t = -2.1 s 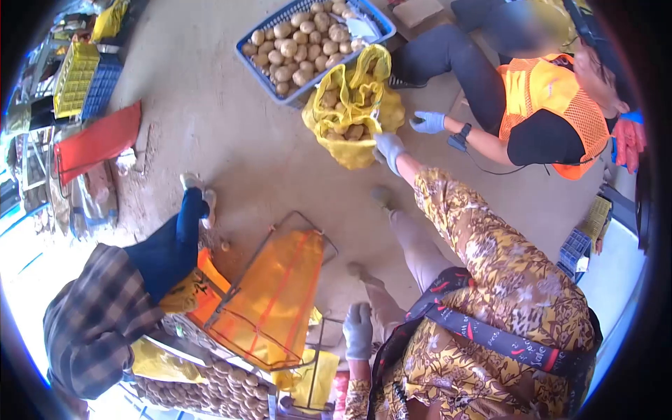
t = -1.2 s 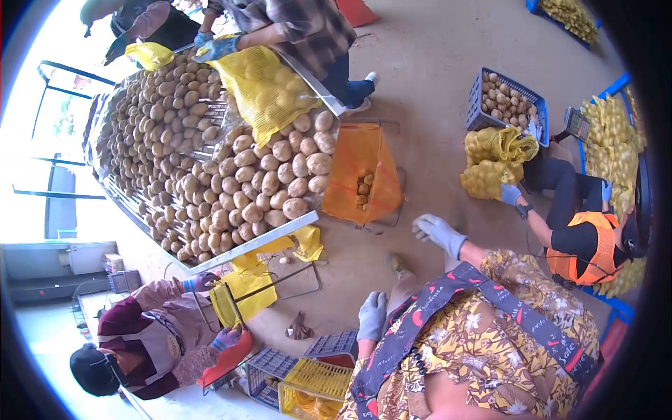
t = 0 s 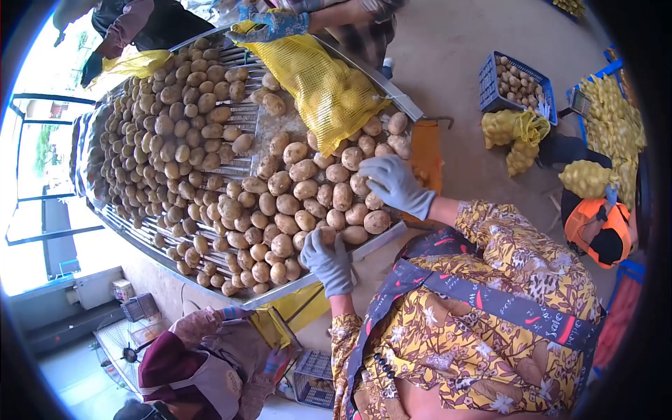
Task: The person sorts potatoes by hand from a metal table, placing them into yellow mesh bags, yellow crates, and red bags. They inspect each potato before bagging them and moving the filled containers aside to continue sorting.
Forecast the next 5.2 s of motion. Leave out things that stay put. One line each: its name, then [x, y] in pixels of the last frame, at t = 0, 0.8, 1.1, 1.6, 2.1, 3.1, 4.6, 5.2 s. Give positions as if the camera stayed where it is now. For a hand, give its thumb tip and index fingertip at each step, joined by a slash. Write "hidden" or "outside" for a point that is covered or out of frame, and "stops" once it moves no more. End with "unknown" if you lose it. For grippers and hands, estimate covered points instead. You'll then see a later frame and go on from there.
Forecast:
oval potato: hidden [281, 184] [221, 207] [300, 204] [298, 204] [295, 205] hidden hidden
handful of potatoes: hidden hidden hidden hidden [209, 210] [236, 267] hidden hidden
left hand: [338, 238]/[317, 229] [264, 259]/[238, 251] [219, 322]/[199, 318] [301, 251]/[286, 238] [214, 207]/[199, 206] [229, 272]/[232, 258] [230, 404]/[231, 393] outside
right hand: [368, 182]/[363, 170] [278, 188]/[273, 177] [227, 219]/[218, 194] [298, 220]/[296, 189] [297, 222]/[294, 189] [298, 221]/[291, 188] [301, 302]/[302, 293] [409, 205]/[402, 201]

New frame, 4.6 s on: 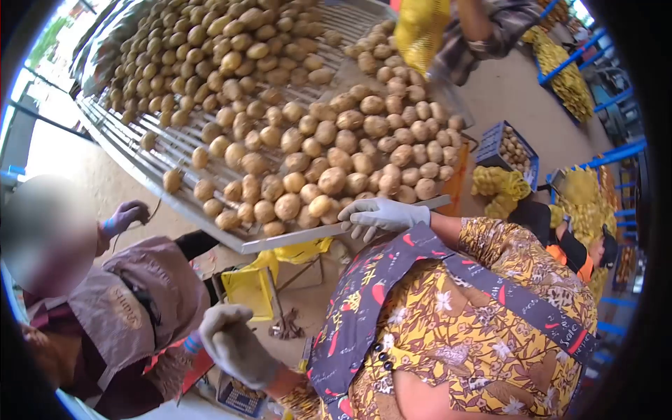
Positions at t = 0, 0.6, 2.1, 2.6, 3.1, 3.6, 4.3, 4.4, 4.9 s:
pair of potatoes: hidden hidden [371, 139] [330, 140] [477, 169] [459, 162] [452, 147] [439, 155] [322, 271]
handful of potatoes: hidden hidden hidden hidden hidden [437, 107] [407, 125] [406, 143] [290, 289]
left hand: [219, 339]/[228, 317] [378, 281]/[417, 201] unknown
right hand: [351, 218]/[342, 220] [445, 172]/[437, 171] [356, 126]/[348, 130] [329, 151]/[325, 135] [480, 159]/[469, 156] [463, 155]/[457, 145] [453, 136]/[436, 126] [437, 143]/[418, 132] [286, 271]/[285, 272]

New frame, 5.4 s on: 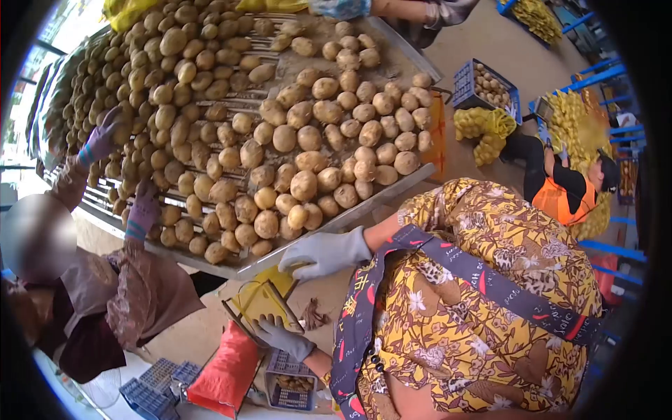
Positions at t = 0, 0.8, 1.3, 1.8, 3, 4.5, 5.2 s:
round potato: hidden hidden hidden [264, 187] [292, 273] [290, 324] hidden
brown potato: hidden hidden hidden hidden [242, 205] [291, 304] hidden
small yellowish potato: hidden hidden hidden hidden hidden [287, 190] [307, 182]
left hand: [262, 319]/[255, 318] [346, 131]/[336, 113] [367, 163]/[367, 152] [273, 189]/[254, 176] [266, 270]/[276, 261] [258, 320]/[271, 306] [324, 205]/[304, 187]
right hand: [301, 274]/[287, 265] [412, 154]/[415, 129] [411, 157]/[412, 134] [321, 201]/[305, 200] [261, 198]/[258, 194] [264, 300]/[266, 308] [391, 191]/[382, 170]

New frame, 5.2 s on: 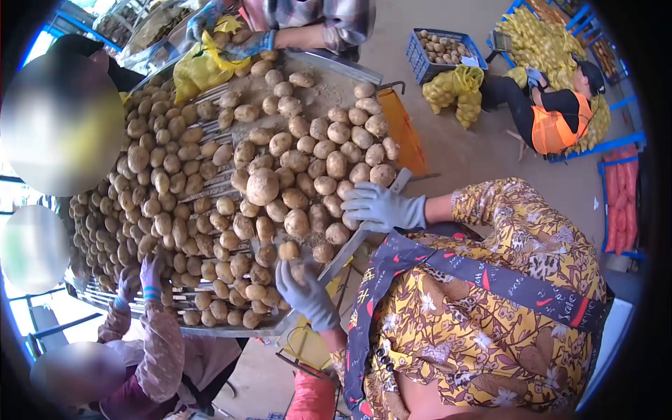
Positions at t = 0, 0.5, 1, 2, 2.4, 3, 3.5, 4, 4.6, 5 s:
large potato: [262, 186] [256, 196] [264, 212] [363, 175] [391, 165] hidden hidden hidden hidden hidden
brown potato: hidden hidden hidden hidden hidden hidden hidden hidden [365, 209] [371, 180]
left hand: [302, 272]/[280, 267] [273, 185]/[245, 180] [285, 197]/[248, 187] [395, 158]/[396, 131] [315, 123]/[291, 110] [354, 111]/[324, 87] [280, 152]/[256, 147] [381, 195]/[363, 160] [311, 282]/[259, 278] [306, 225]/[259, 212]
right hand: [358, 233]/[343, 219] [397, 131]/[402, 120] [389, 114]/[396, 96] [404, 111]/[401, 110] [412, 121]/[406, 117] [383, 98]/[375, 100] [398, 128]/[392, 131] [401, 138]/[393, 139] [376, 177]/[375, 169] [372, 194]/[371, 166]

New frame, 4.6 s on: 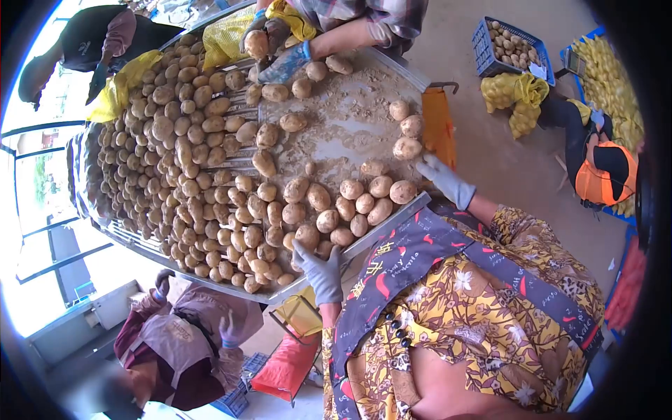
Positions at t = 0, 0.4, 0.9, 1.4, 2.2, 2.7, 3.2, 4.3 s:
brown potato: [403, 191] [415, 167] hidden hidden hidden hidden hidden hidden
round potato: hidden hidden hidden hidden hidden [260, 240] [289, 267] hidden
left hand: [341, 250]/[294, 239] [347, 197]/[306, 179] [294, 252]/[265, 247] [299, 224]/[279, 214] [303, 241]/[274, 236] [272, 237]/[251, 233] [272, 275]/[285, 258] [275, 235]/[254, 230]
right hand: [420, 164]/[419, 155] [413, 181]/[417, 153] [429, 124]/[438, 102] [402, 148]/[406, 125] [406, 146]/[407, 122] [409, 143]/[412, 120] [269, 185]/[250, 173] [321, 216]/[312, 208]

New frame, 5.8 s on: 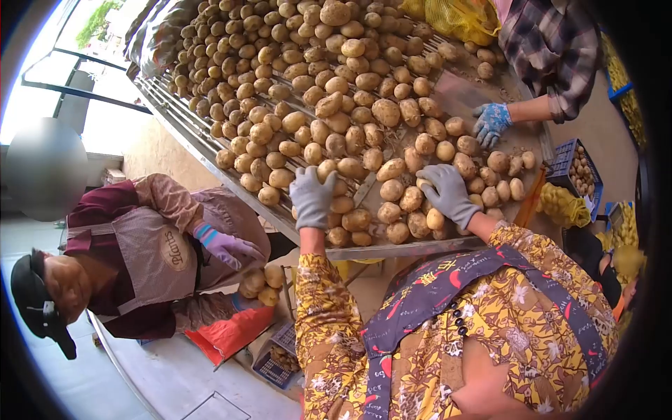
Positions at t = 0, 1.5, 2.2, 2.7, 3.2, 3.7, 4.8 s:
yellowish potato: [327, 170] [305, 269] hidden hidden hidden hidden hidden
pair of potatoes: hidden [351, 201] [409, 174] [447, 186] [438, 185] [406, 217] hidden
pair of potatoes: hidden hidden hidden [336, 114] [341, 129] [322, 251] hidden
left hand: [333, 174]/[313, 170] [314, 270]/[302, 263] [311, 170]/[290, 163] [354, 120]/[322, 120] [363, 131]/[332, 126] [295, 260]/[317, 233] [296, 183]/[277, 175]
right hand: [424, 186]/[421, 175] [355, 215]/[345, 193] [421, 180]/[411, 176] [455, 165]/[437, 179] [444, 167]/[427, 179] [405, 211]/[388, 210] [380, 232]/[370, 231]

